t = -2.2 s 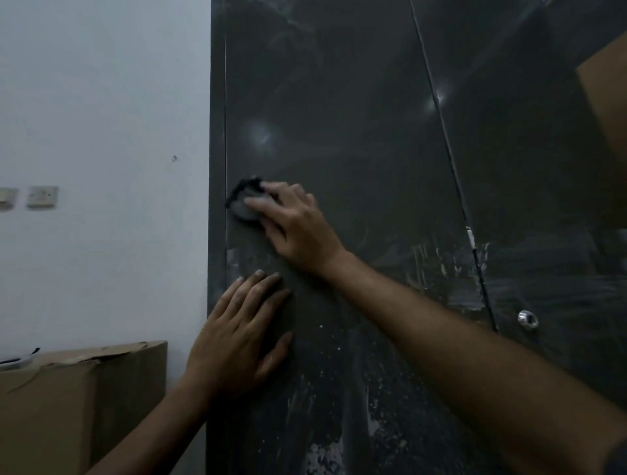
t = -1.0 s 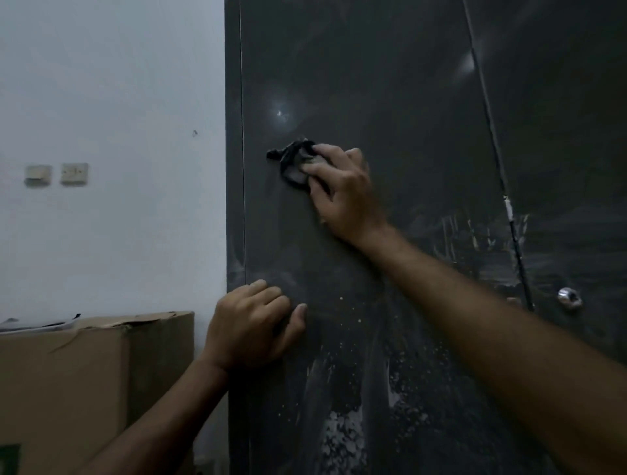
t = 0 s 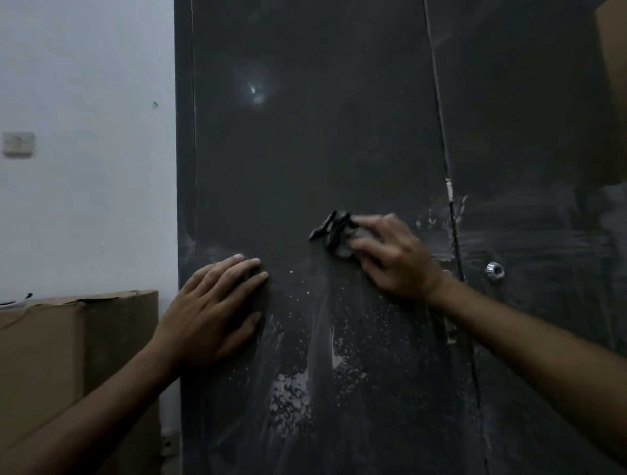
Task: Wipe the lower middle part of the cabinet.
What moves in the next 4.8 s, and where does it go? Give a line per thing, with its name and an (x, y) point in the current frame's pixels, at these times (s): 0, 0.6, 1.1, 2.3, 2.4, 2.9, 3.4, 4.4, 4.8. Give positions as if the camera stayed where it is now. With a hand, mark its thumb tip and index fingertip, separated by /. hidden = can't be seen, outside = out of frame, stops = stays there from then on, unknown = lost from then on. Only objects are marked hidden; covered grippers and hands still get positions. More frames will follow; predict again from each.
gray and black cloth: (340, 235) (435, 180) (441, 196) (324, 250) (327, 248) (328, 193) (216, 219) (188, 218) (264, 204)
left hand: (257, 314)/(261, 272) (258, 313)/(259, 271) (272, 330)/(262, 272) (266, 324)/(254, 281) (264, 326)/(254, 283) (245, 361)/(241, 321) (229, 399)/(238, 341) (227, 392)/(235, 347) (227, 393)/(237, 349)
right hand: (356, 251)/(351, 243) (439, 196)/(446, 188) (434, 213)/(442, 211) (334, 271)/(339, 268) (337, 265)/(344, 261) (329, 215)/(329, 211) (244, 230)/(231, 200) (212, 226)/(196, 206) (285, 215)/(276, 195)

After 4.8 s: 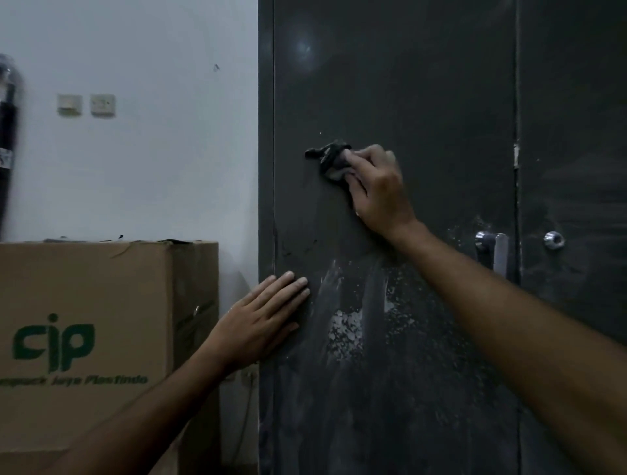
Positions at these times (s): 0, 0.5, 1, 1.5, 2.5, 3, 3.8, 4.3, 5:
gray and black cloth: (334, 162) (402, 206) (416, 250) (398, 283) (293, 217) (337, 263) (363, 230) (330, 265) (381, 304)
left hand: (294, 320)/(303, 286) (322, 321)/(305, 280) (322, 321)/(303, 280) (323, 321)/(303, 280) (284, 326)/(278, 309) (293, 339)/(284, 303) (303, 341)/(282, 295) (305, 343)/(279, 294) (308, 345)/(280, 293)
right hand: (352, 172)/(345, 154) (416, 234)/(418, 208) (443, 282)/(435, 249) (424, 302)/(419, 274) (307, 230)/(302, 208) (345, 287)/(345, 261) (361, 252)/(368, 229) (343, 286)/(339, 261) (401, 313)/(389, 291)

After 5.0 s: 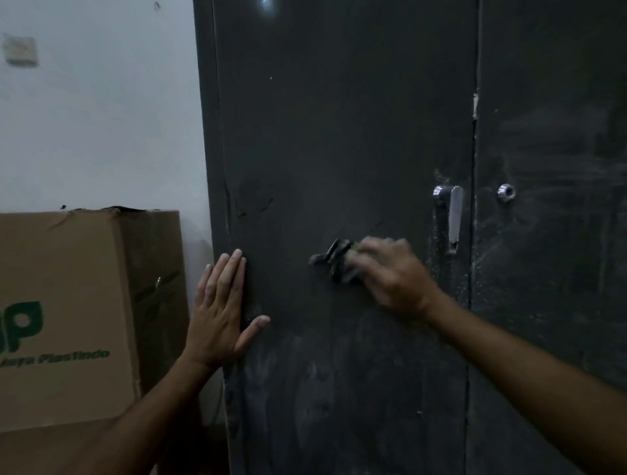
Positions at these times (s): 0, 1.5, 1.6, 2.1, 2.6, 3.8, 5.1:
gray and black cloth: (342, 261) (450, 196) (453, 207) (451, 225) (457, 233) (477, 224) (448, 268)
right hand: (362, 269)/(350, 248) (444, 206)/(463, 178) (443, 240)/(450, 211) (445, 227)/(463, 204) (460, 210)/(463, 235) (472, 206)/(482, 193) (431, 270)/(454, 260)

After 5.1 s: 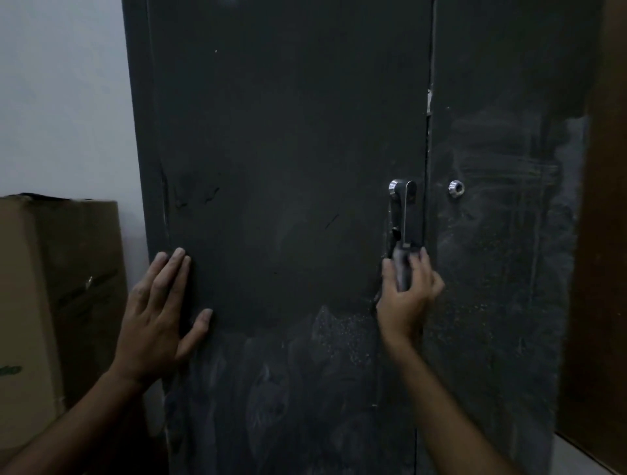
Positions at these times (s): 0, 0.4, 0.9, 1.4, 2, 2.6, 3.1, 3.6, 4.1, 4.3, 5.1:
gray and black cloth: (402, 262) (378, 216) (376, 208) (408, 264) (391, 257) (326, 165) (341, 202) (408, 297) (403, 350) (402, 307) (374, 356)
right hand: (386, 265)/(408, 254) (353, 240)/(380, 220) (345, 230)/(379, 213) (387, 287)/(409, 262) (369, 280)/(386, 256) (309, 191)/(321, 164) (318, 225)/(333, 201) (391, 317)/(409, 299) (388, 378)/(404, 347) (382, 329)/(397, 303) (383, 393)/(372, 353)

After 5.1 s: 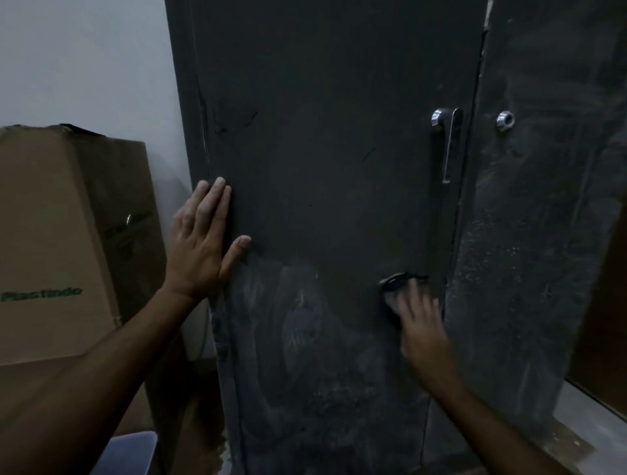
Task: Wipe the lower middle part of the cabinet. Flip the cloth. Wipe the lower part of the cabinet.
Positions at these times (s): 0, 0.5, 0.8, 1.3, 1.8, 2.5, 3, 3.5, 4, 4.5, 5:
gray and black cloth: (402, 292) (317, 230) (292, 227) (244, 223) (229, 292) (252, 275) (283, 326) (283, 332) (246, 231) (257, 228) (276, 229)
left hand: (244, 231)/(219, 187) (212, 252)/(170, 219) (208, 253)/(163, 231) (202, 259)/(183, 247) (251, 309)/(219, 281) (246, 306)/(265, 276) (291, 339)/(270, 297) (291, 313)/(292, 323) (244, 253)/(237, 223) (249, 247)/(247, 214) (272, 247)/(270, 212)
right hand: (408, 325)/(400, 289) (326, 267)/(312, 239) (302, 261)/(290, 228) (260, 255)/(240, 225) (248, 318)/(233, 276) (367, 287)/(360, 279) (298, 289)/(285, 298) (307, 279)/(296, 306) (439, 305)/(450, 300) (422, 320)/(440, 307) (413, 327)/(437, 308)

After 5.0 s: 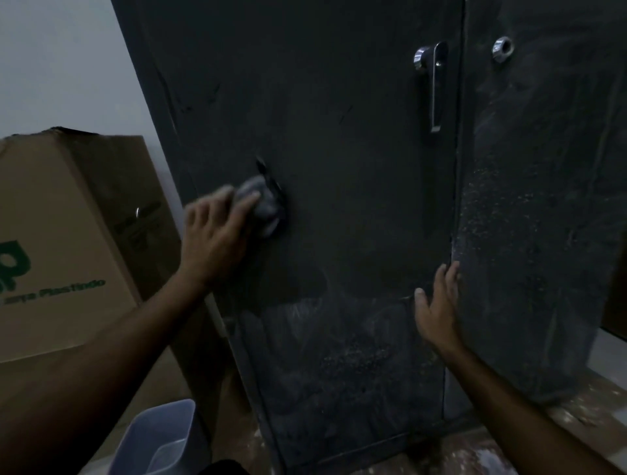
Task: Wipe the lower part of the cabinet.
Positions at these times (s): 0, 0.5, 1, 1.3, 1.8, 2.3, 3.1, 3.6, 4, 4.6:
gray and black cloth: (260, 204) (223, 176) (263, 188) (326, 266) (370, 231) (422, 218) (437, 218) (428, 234) (390, 251) (356, 323)
left hand: (258, 222)/(251, 187) (219, 191)/(210, 160) (256, 201)/(250, 171) (308, 269)/(322, 248) (355, 242)/(358, 218) (409, 232)/(411, 206) (423, 231)/(426, 207) (414, 248)/(415, 224) (378, 263)/(377, 243) (334, 329)/(350, 309)
right hand: (419, 289)/(444, 268) (415, 277)/(445, 266) (414, 277)/(447, 267) (418, 278)/(446, 266) (431, 301)/(450, 280) (430, 304)/(453, 283) (410, 322)/(454, 290) (404, 333)/(454, 289) (405, 331)/(456, 291) (403, 326)/(455, 293)

